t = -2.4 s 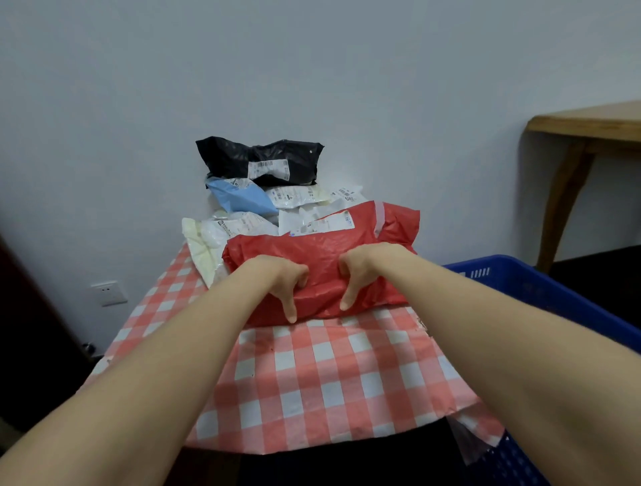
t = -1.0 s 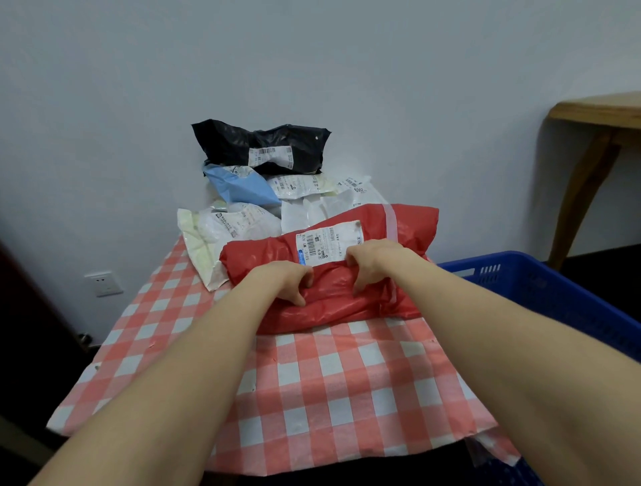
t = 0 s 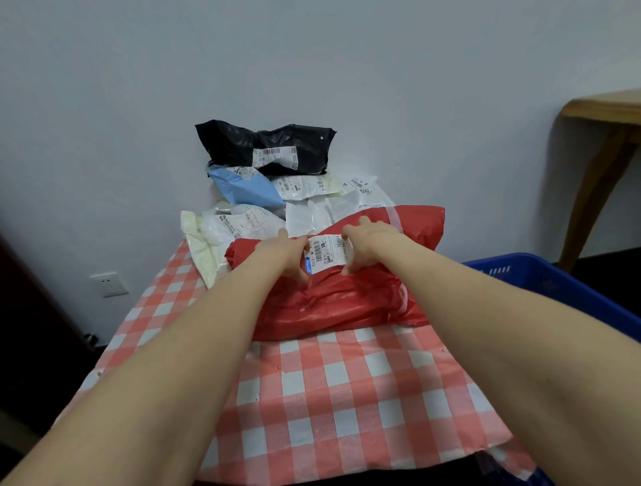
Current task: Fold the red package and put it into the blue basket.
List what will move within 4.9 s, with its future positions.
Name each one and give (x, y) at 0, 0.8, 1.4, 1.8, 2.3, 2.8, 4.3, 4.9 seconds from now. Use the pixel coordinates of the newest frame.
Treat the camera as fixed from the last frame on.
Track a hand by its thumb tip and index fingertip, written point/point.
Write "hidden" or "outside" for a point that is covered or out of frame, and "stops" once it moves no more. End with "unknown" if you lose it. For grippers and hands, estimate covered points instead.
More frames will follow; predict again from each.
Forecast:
left hand: (308, 284)/(306, 247) (306, 284)/(306, 280) (357, 259)/(361, 236) (359, 264)/(358, 252) (310, 259)/(302, 254) (292, 287)/(288, 270) (279, 296)/(283, 293) (287, 340)/(296, 326)
right hand: (340, 273)/(346, 232) (353, 262)/(352, 256) (369, 249)/(372, 231) (367, 255)/(377, 249) (330, 245)/(344, 228) (331, 269)/(332, 253) (329, 294)/(336, 274) (365, 326)/(356, 302)

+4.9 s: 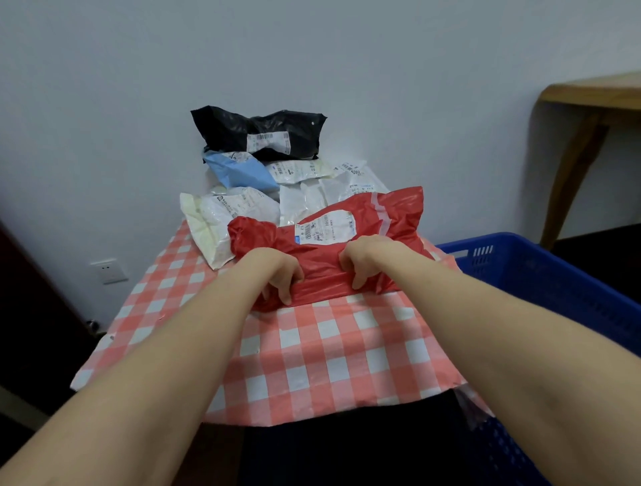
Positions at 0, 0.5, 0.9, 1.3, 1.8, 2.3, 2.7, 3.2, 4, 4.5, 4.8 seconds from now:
red plastic mailer package: (329, 257) (335, 258) (326, 254) (330, 252) (330, 259) (320, 266) (328, 262) (319, 268) (320, 269) (310, 269) (314, 270)
left hand: (284, 304)/(292, 293) (350, 257)/(349, 246) (361, 282)/(369, 257) (361, 273)/(359, 260) (359, 249)/(365, 222) (361, 260)/(361, 238) (365, 222)/(358, 220) (354, 244)/(350, 230) (337, 228)/(332, 214) (333, 232)/(336, 233) (323, 226)/(332, 216)
right hand: (354, 289)/(346, 270) (362, 246)/(386, 235) (394, 289)/(391, 261) (401, 282)/(402, 265) (383, 252)/(386, 238) (382, 273)/(382, 252) (380, 234)/(382, 233) (372, 244)/(372, 233) (364, 225)/(358, 220) (364, 230)/(361, 230) (362, 222)/(358, 218)

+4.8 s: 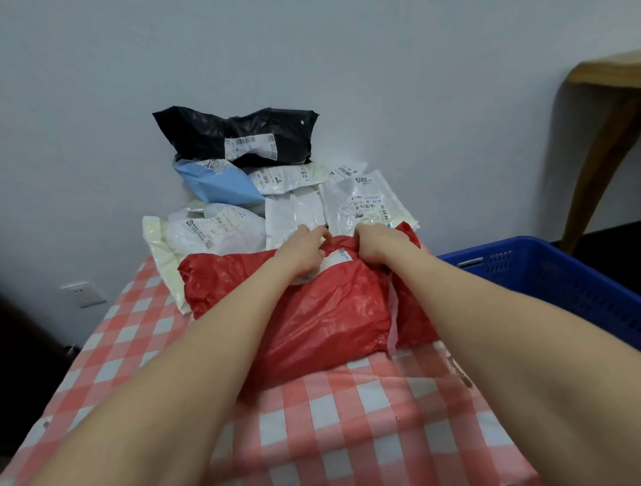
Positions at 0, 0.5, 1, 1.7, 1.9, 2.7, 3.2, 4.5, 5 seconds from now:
red plastic mailer package: (309, 306) (312, 304) (315, 307) (305, 307) (305, 307) (320, 303) (336, 303) (320, 302) (316, 303)
left hand: (317, 252)/(328, 237) (298, 277)/(290, 263) (288, 284)/(281, 263) (229, 256)/(226, 232) (209, 256)/(214, 244) (265, 259)/(259, 248) (284, 287)/(266, 265) (338, 286)/(323, 258) (375, 260)/(371, 236)
right hand: (365, 245)/(359, 238) (298, 287)/(309, 261) (289, 291)/(303, 255) (311, 245)/(326, 228) (335, 249)/(346, 234) (292, 268)/(300, 241) (290, 293)/(305, 258) (381, 234)/(375, 220) (373, 250)/(380, 233)

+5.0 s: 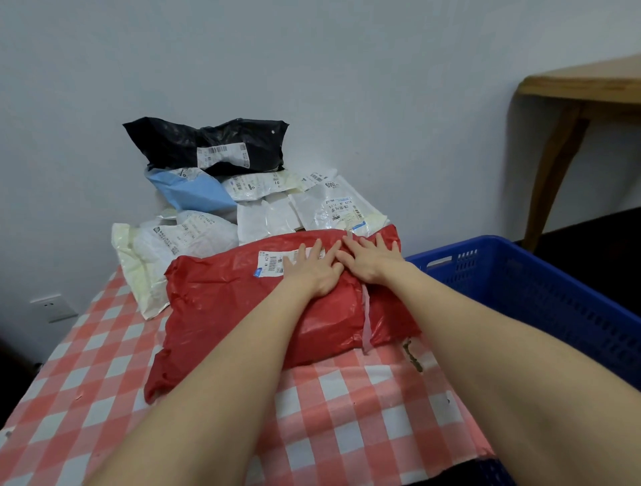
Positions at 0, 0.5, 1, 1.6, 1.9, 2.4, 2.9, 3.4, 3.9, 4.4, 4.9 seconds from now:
red plastic mailer package: (285, 303) (281, 307) (292, 305) (284, 300) (279, 285) (282, 284) (280, 286) (279, 289) (280, 290) (281, 287) (286, 286)
left hand: (339, 260)/(337, 237) (341, 263)/(333, 245) (296, 250)/(294, 241) (234, 234)/(231, 232) (231, 228)/(226, 212) (237, 300)/(237, 276) (244, 317)/(239, 292) (254, 283)/(247, 272) (340, 277)/(336, 250) (331, 242)/(320, 233) (351, 216)/(354, 201)
right hand: (338, 250)/(346, 234) (333, 256)/(343, 242) (325, 245)/(347, 235) (331, 221)/(339, 223) (315, 205)/(323, 196) (252, 304)/(255, 279) (250, 322)/(259, 289) (262, 270)/(265, 263) (385, 281)/(398, 261) (384, 255)/(397, 259) (386, 230)/(381, 228)

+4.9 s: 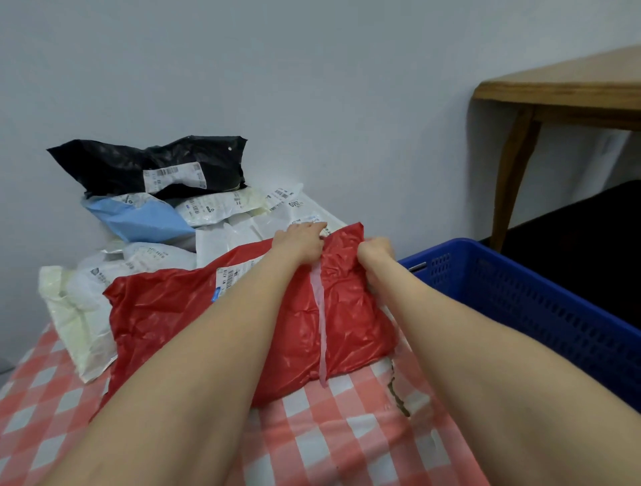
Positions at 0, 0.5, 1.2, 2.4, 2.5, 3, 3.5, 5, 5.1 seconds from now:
red plastic mailer package: (255, 321) (250, 318) (248, 328) (244, 344) (245, 343) (261, 347) (240, 325) (229, 333) (230, 331)
left hand: (320, 238)/(323, 220) (289, 213)/(285, 218) (278, 201)/(289, 196) (304, 285)/(299, 267) (304, 284)/(298, 269) (220, 282)/(222, 269) (194, 252)/(192, 240) (291, 279)/(292, 262) (290, 277)/(292, 260)
right hand: (359, 249)/(354, 246) (334, 260)/(336, 267) (344, 268)/(349, 267) (303, 282)/(310, 264) (303, 281)/(310, 265) (310, 259)/(319, 249) (300, 220)/(302, 214) (297, 277)/(300, 255) (295, 276)/(300, 255)

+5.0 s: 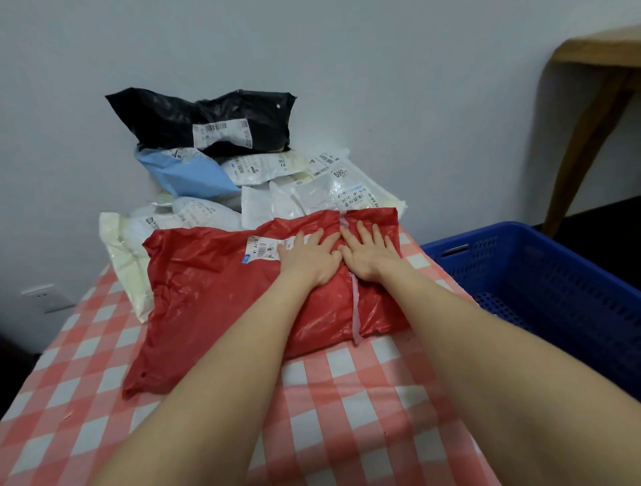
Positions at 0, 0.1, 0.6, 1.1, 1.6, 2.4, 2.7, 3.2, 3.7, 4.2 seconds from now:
red plastic mailer package: (270, 293) (272, 291) (271, 291) (274, 291) (276, 289) (283, 287) (282, 287) (281, 290) (302, 294) (335, 299)
left hand: (336, 246)/(336, 229) (335, 244)/(336, 227) (328, 257)/(326, 229) (332, 282)/(332, 253) (327, 280)/(328, 254) (272, 308)/(271, 278) (272, 307)/(268, 277) (287, 268)/(274, 241) (316, 275)/(307, 250) (261, 266)/(258, 239)
right hand: (341, 244)/(344, 223) (340, 243)/(344, 223) (342, 253)/(344, 226) (338, 279)/(344, 252) (333, 273)/(341, 251) (276, 303)/(274, 271) (275, 303)/(274, 272) (318, 248)/(353, 219) (353, 234)/(372, 208) (281, 264)/(281, 233)

